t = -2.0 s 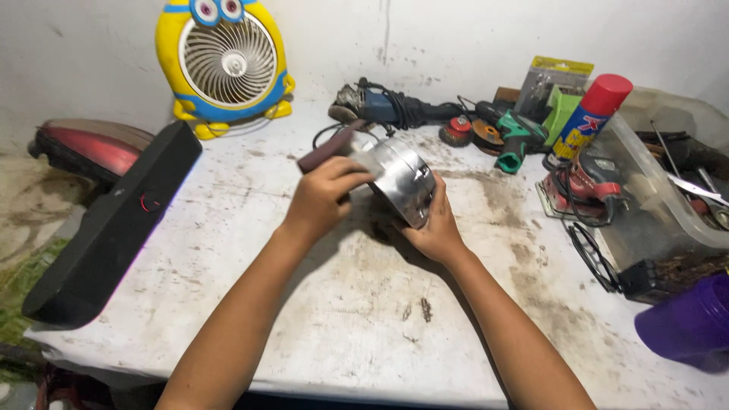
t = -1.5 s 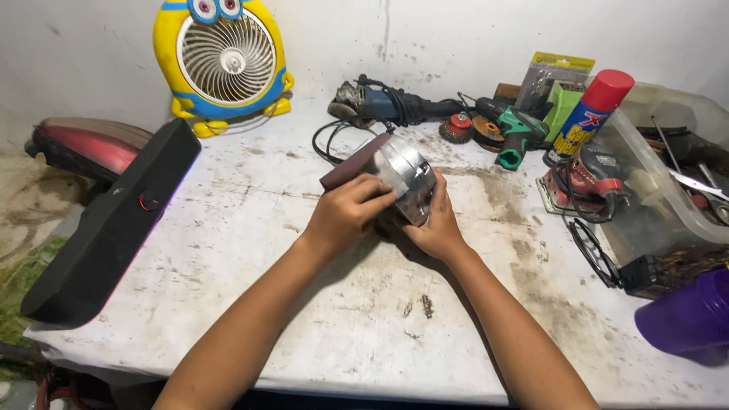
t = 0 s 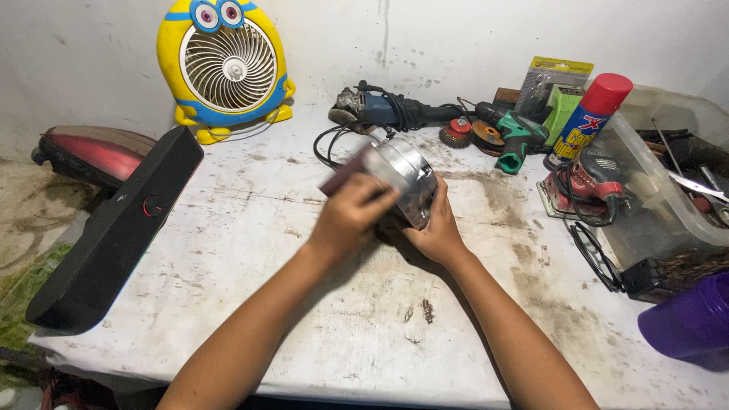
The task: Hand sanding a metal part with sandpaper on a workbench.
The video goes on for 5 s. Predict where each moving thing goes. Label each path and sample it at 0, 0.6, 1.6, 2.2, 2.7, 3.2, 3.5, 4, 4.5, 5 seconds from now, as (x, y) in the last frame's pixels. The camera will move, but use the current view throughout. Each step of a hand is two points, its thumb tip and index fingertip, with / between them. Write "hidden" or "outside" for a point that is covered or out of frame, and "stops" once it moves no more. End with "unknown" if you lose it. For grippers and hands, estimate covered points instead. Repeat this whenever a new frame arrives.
maroon sandpaper sheet: (354, 170) (352, 154) (346, 154) (348, 154) (350, 150) (361, 170) (360, 167) (342, 156) (351, 153) (349, 163)
left hand: (382, 206)/(397, 196) (373, 199)/(393, 175) (360, 200)/(381, 181) (359, 204)/(380, 184) (359, 195)/(382, 176) (374, 208)/(398, 190) (374, 206)/(395, 187) (359, 199)/(384, 166) (363, 203)/(389, 168) (359, 210)/(389, 186)

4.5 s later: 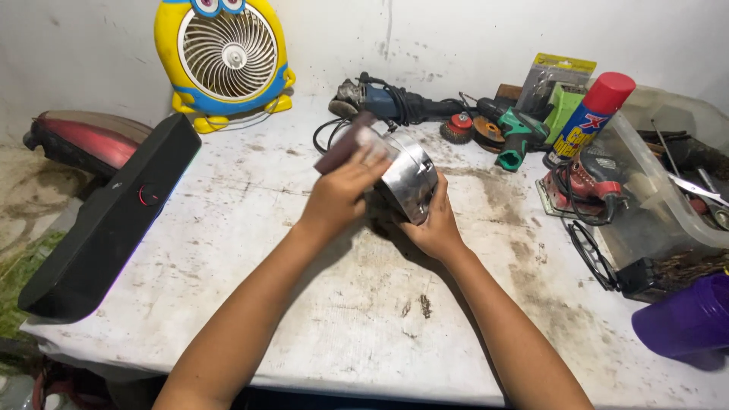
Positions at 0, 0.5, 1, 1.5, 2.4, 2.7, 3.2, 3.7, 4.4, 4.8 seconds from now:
maroon sandpaper sheet: (353, 146) (351, 157) (337, 145) (347, 149) (348, 148) (342, 147) (345, 144) (346, 145) (357, 158) (369, 166)
left hand: (364, 197)/(391, 163) (359, 204)/(391, 180) (347, 191)/(377, 164) (360, 191)/(385, 172) (353, 198)/(383, 173) (350, 199)/(377, 175) (353, 193)/(376, 175) (352, 192)/(377, 175) (365, 200)/(389, 184) (381, 208)/(402, 197)

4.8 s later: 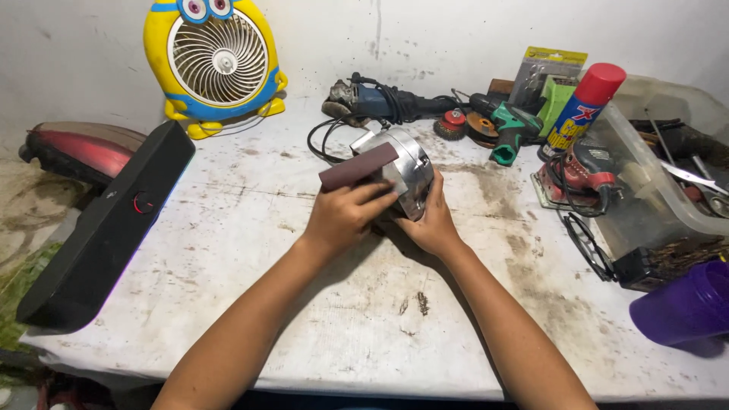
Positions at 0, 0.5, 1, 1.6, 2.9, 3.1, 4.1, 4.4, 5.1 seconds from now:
round silver metal cover: (404, 172) (394, 174) stops
maroon sandpaper sheet: (362, 167) (307, 135) (328, 150) (316, 144) (336, 148) (341, 156) (329, 142) stops
left hand: (376, 209)/(396, 196) (320, 174)/(345, 139) (341, 189)/(366, 152) (323, 177)/(354, 148) (346, 180)/(374, 159) (354, 196)/(379, 173) (335, 175)/(363, 154) (332, 172)/(358, 151) (336, 182)/(362, 155)

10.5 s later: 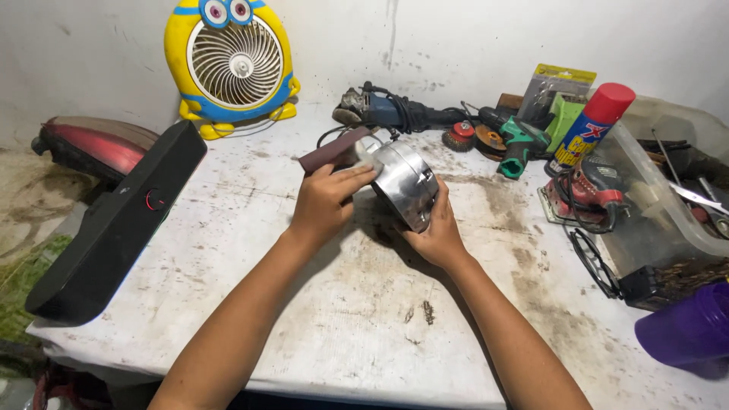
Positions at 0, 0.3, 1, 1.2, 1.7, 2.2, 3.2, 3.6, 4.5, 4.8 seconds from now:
maroon sandpaper sheet: (343, 151) (341, 149) (333, 141) (329, 141) (341, 145) (326, 147) stops
left hand: (344, 192)/(378, 174) (346, 189)/(374, 173) (337, 175)/(367, 171) (334, 171)/(363, 166) (344, 185)/(377, 169) (330, 179)/(358, 150) (335, 179)/(359, 157) (338, 176)/(359, 167) (340, 175)/(359, 167) (347, 181)/(359, 173)

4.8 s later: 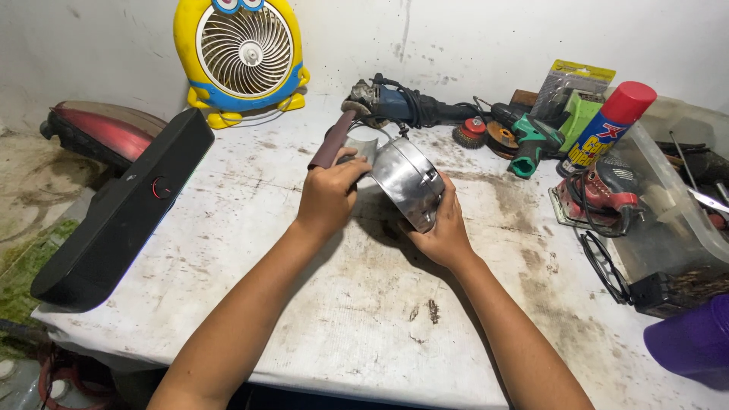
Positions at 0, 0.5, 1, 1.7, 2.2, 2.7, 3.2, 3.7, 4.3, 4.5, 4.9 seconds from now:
maroon sandpaper sheet: (341, 141) (340, 139) (340, 138) (343, 144) (337, 138) (347, 146) (320, 131) (320, 132) (335, 141) stops
left hand: (355, 175)/(368, 167) (355, 172)/(366, 165) (349, 170)/(369, 161) (362, 177)/(373, 169) (356, 172)/(370, 164) (366, 180)/(378, 171) (331, 158)/(350, 145) (332, 156)/(349, 136) (344, 175)/(362, 169) (341, 179)/(358, 171) (341, 185)/(355, 179)

